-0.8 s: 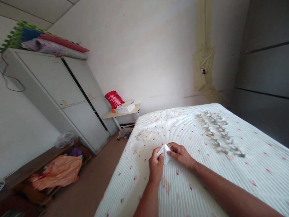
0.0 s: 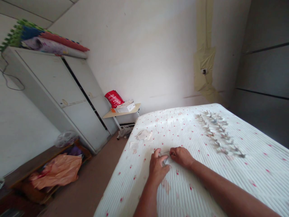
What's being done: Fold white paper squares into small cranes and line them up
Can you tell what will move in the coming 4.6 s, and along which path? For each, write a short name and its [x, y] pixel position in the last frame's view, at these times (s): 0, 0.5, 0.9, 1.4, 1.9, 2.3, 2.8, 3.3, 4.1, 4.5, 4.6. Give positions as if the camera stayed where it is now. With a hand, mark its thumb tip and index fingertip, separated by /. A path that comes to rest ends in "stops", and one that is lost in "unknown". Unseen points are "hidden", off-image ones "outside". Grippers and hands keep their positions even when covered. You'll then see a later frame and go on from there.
left hand: [168, 167]/[168, 157] [165, 161]/[169, 161] [163, 158]/[165, 160] [160, 156]/[161, 150] [160, 157]/[161, 151] [160, 156]/[161, 151] [161, 155]/[162, 154] [162, 158]/[163, 156] stops
right hand: [174, 155]/[172, 156] [172, 161]/[172, 157] [172, 155]/[171, 158] [171, 151]/[171, 153] [172, 151]/[172, 152] [172, 151]/[171, 152] [172, 150]/[171, 149] [170, 152]/[171, 153] [175, 153]/[172, 151] [176, 150]/[172, 149] [174, 151]/[170, 150]

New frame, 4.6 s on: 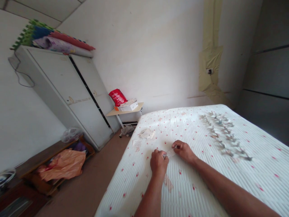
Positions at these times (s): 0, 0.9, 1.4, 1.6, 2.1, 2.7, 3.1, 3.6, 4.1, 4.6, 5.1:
left hand: [165, 158]/[165, 155] [165, 158]/[165, 153] [161, 160]/[163, 153] [161, 160]/[162, 152] [163, 158]/[163, 152] [163, 159]/[164, 153] [161, 158]/[164, 157] [159, 158]/[163, 155] [163, 158]/[168, 157] [162, 162]/[167, 158] [163, 160]/[165, 160]
right hand: [177, 150]/[172, 149] [175, 154]/[171, 155] [175, 154]/[171, 155] [174, 154]/[171, 155] [175, 154]/[172, 154] [177, 155]/[171, 150] [176, 156]/[172, 154] [174, 156]/[171, 156] [175, 157]/[170, 155] [174, 157]/[172, 160] [173, 156]/[173, 159]

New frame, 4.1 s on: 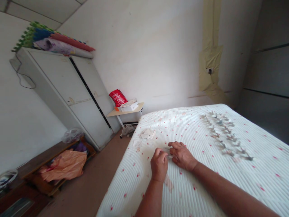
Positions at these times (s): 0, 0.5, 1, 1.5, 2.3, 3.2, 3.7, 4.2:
left hand: [164, 158]/[168, 157] [163, 162]/[168, 158] [164, 160]/[166, 160] [162, 154]/[160, 156] [162, 154]/[160, 153] [163, 157]/[161, 155] stops
right hand: [175, 157]/[171, 155] [174, 158]/[173, 160] [174, 156]/[174, 160] [172, 151]/[172, 152] [172, 151]/[170, 150] [171, 154]/[171, 153] [176, 152]/[171, 152] [173, 151]/[172, 152]

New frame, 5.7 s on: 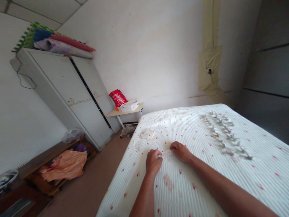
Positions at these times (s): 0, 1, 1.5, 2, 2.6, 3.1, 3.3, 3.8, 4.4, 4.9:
left hand: [158, 159]/[161, 156] [159, 159]/[163, 157] [159, 158]/[163, 157] [161, 158]/[165, 156] [163, 157]/[166, 155] [165, 153]/[164, 147] [166, 153]/[165, 147] [167, 153]/[169, 153] [170, 159]/[170, 154] [168, 156]/[169, 154]
right hand: [175, 151]/[171, 151] [175, 155]/[171, 155] [174, 155]/[170, 155] [172, 156]/[170, 157] [172, 156]/[169, 156] [171, 154]/[171, 150] [170, 153]/[170, 154] [169, 154]/[170, 156] stops

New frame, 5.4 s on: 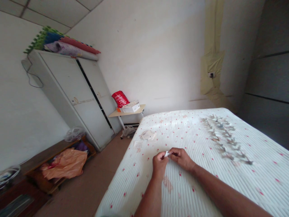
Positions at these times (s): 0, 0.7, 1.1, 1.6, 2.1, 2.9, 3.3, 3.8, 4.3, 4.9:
white folded paper: [167, 154] [169, 156] [169, 157] [167, 155] [168, 156] [169, 157] [170, 158] stops
left hand: [168, 158]/[170, 155] [168, 155]/[170, 156] [169, 156]/[170, 157] [167, 155]/[169, 156] [168, 155]/[168, 155] [171, 159]/[161, 144] [168, 159]/[160, 144] [168, 161]/[171, 162] [170, 162]/[171, 160] [168, 162]/[170, 158]
right hand: [169, 155]/[168, 157] [171, 155]/[170, 156] [171, 155]/[169, 156] [169, 156]/[170, 157] [170, 155]/[173, 159] [169, 155]/[171, 158] [171, 153]/[171, 157] [173, 156]/[173, 154] [177, 157]/[174, 158] [176, 160]/[174, 159]

